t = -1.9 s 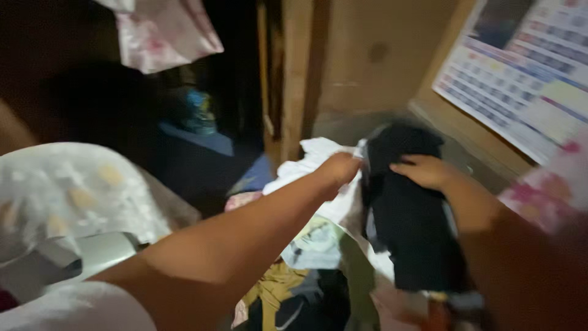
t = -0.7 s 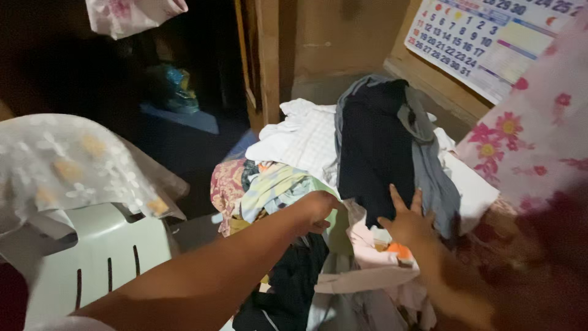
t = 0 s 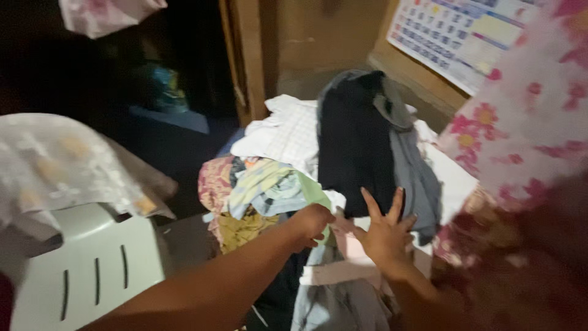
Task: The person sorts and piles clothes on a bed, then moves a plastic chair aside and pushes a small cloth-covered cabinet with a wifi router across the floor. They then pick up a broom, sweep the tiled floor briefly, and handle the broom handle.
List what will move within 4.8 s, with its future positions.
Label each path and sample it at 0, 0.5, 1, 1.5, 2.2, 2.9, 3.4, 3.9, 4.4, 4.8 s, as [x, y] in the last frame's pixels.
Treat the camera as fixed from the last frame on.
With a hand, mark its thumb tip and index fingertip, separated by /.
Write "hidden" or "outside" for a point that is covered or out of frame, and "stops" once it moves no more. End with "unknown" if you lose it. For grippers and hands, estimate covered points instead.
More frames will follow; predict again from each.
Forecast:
left hand: [331, 218]/[330, 219] [322, 218]/[325, 218] [319, 224]/[319, 222] [327, 227]/[326, 226] [325, 224]/[322, 219] [323, 226]/[318, 219] [309, 231]/[309, 229] [295, 236]/[293, 234] [284, 240]/[286, 237] [272, 247]/[274, 244]
right hand: [354, 234]/[365, 194] [365, 246]/[375, 206] [342, 238]/[372, 206] [349, 238]/[366, 203] [340, 238]/[370, 204] [339, 239]/[367, 207] [341, 243]/[361, 205] [337, 246]/[353, 211] [327, 245]/[342, 212] [318, 249]/[331, 213]

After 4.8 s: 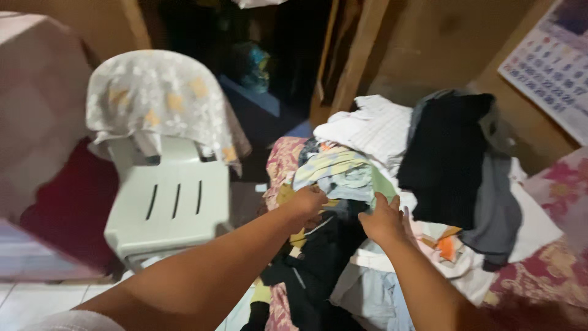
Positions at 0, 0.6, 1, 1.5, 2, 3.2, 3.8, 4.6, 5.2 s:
grey cloth with white and yellow flowers: [161, 99] [161, 99] [161, 99] [161, 99] [169, 92] [179, 87] [196, 89] [197, 92] [194, 93]
left hand: [327, 198]/[327, 199] [251, 187]/[250, 194] [189, 161]/[192, 164] [150, 132]/[153, 134] [131, 108]/[123, 110] [127, 108]/[130, 108] [175, 80]/[163, 62] [173, 84]/[164, 68] [174, 83]/[160, 62]
right hand: [361, 216]/[380, 191] [291, 197]/[300, 173] [238, 168]/[249, 144] [220, 131]/[229, 111] [211, 88]/[218, 77] [227, 92]/[235, 87] [231, 98]/[239, 91] stops

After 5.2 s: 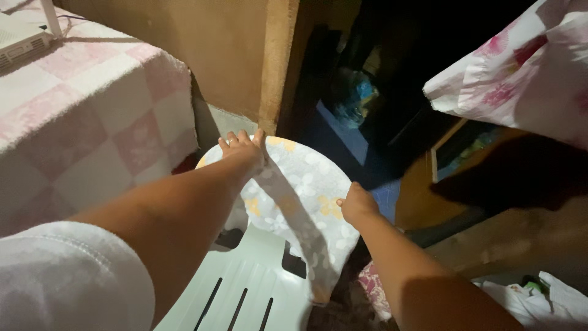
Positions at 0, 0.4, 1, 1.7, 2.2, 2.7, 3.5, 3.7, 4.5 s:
grey cloth with white and yellow flowers: [289, 191] [290, 191] [290, 192] [288, 189] [286, 186] [276, 182] [252, 182] [153, 162] [153, 162]
left hand: [268, 169]/[260, 133] [269, 170]/[261, 134] [258, 172]/[261, 130] [254, 165]/[259, 130] [256, 162]/[257, 128] [252, 160]/[253, 123] [169, 204]/[156, 176] [66, 197]/[56, 171] outside
right hand: [339, 200]/[353, 194] [337, 201]/[351, 194] [335, 201]/[349, 194] [334, 201]/[350, 194] [339, 196]/[352, 195] [313, 184]/[334, 171] [295, 180]/[322, 147] [214, 194]/[223, 164] outside/[53, 114]

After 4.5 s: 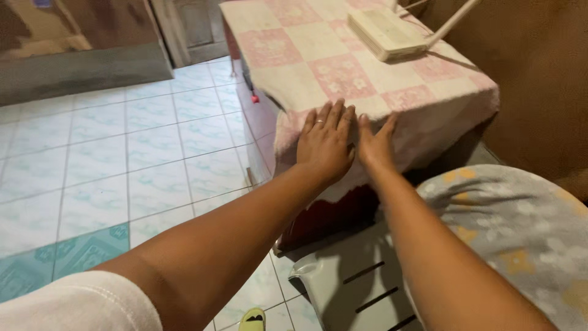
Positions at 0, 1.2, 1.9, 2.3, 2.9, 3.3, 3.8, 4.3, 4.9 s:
left hand: [350, 148]/[349, 105] [278, 98]/[265, 93] [270, 75]/[268, 61] [276, 68]/[273, 56] [288, 67]/[286, 55] [342, 85]/[350, 69] [348, 81]/[360, 69] [338, 54]/[352, 46] [319, 37]/[331, 26]
right hand: [363, 114]/[399, 110] [369, 96]/[373, 92] [352, 94]/[374, 83] [346, 84]/[368, 75] [350, 91]/[369, 81] [352, 102]/[381, 95] [345, 95]/[371, 90] [346, 78]/[375, 79] [330, 57]/[360, 61]

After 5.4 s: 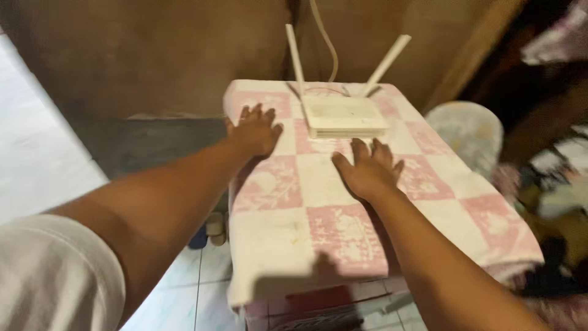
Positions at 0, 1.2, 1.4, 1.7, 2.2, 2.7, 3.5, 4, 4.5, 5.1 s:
white wifi router with two antennas: [343, 116] [343, 116] [343, 116] [343, 116] [343, 116] [343, 116] [363, 131] [359, 124] stops
left hand: [281, 126]/[272, 110] [280, 127]/[272, 109] [278, 126]/[269, 109] [278, 127]/[283, 109] [294, 124]/[297, 108] [291, 131]/[287, 110] [339, 125]/[339, 126] [299, 116]/[300, 101] [290, 118]/[294, 101] [296, 113]/[296, 102]
right hand: [334, 160]/[356, 142] [358, 206]/[392, 198] [365, 202]/[399, 197] [350, 202]/[389, 201] [325, 197]/[365, 197] [334, 205]/[375, 208] [409, 138]/[418, 140] [347, 173]/[371, 178] [311, 183]/[351, 184] [341, 200]/[378, 208]

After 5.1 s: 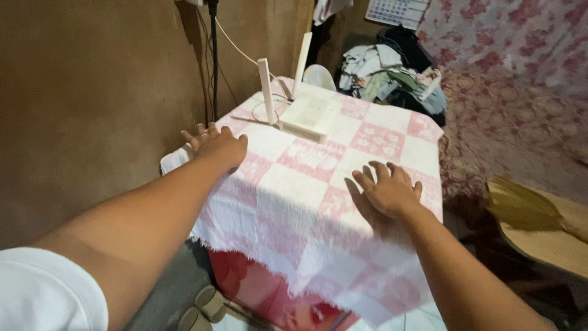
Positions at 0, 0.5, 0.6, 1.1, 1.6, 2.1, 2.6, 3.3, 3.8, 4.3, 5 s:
white wifi router with two antennas: [310, 118] [310, 118] [310, 118] [310, 118] [310, 118] [310, 118] [310, 118] [310, 118] [310, 118] [296, 111] [305, 114]
left hand: [242, 138]/[224, 128] [248, 110]/[252, 97] [255, 109]/[253, 97] [258, 108]/[252, 94] [251, 127]/[240, 118] [236, 154]/[222, 137] [262, 179]/[242, 161] [272, 195]/[242, 180] [316, 134]/[292, 128] [287, 125]/[282, 132] [285, 135]/[269, 132]
right hand: [358, 177]/[373, 165] [347, 113]/[351, 100] [342, 112]/[346, 99] [336, 112]/[341, 101] [357, 153]/[372, 144] [351, 213]/[375, 191] [378, 232]/[385, 205] [389, 243]/[389, 212] [386, 144]/[379, 147] [323, 100]/[323, 98] [347, 120]/[350, 104]

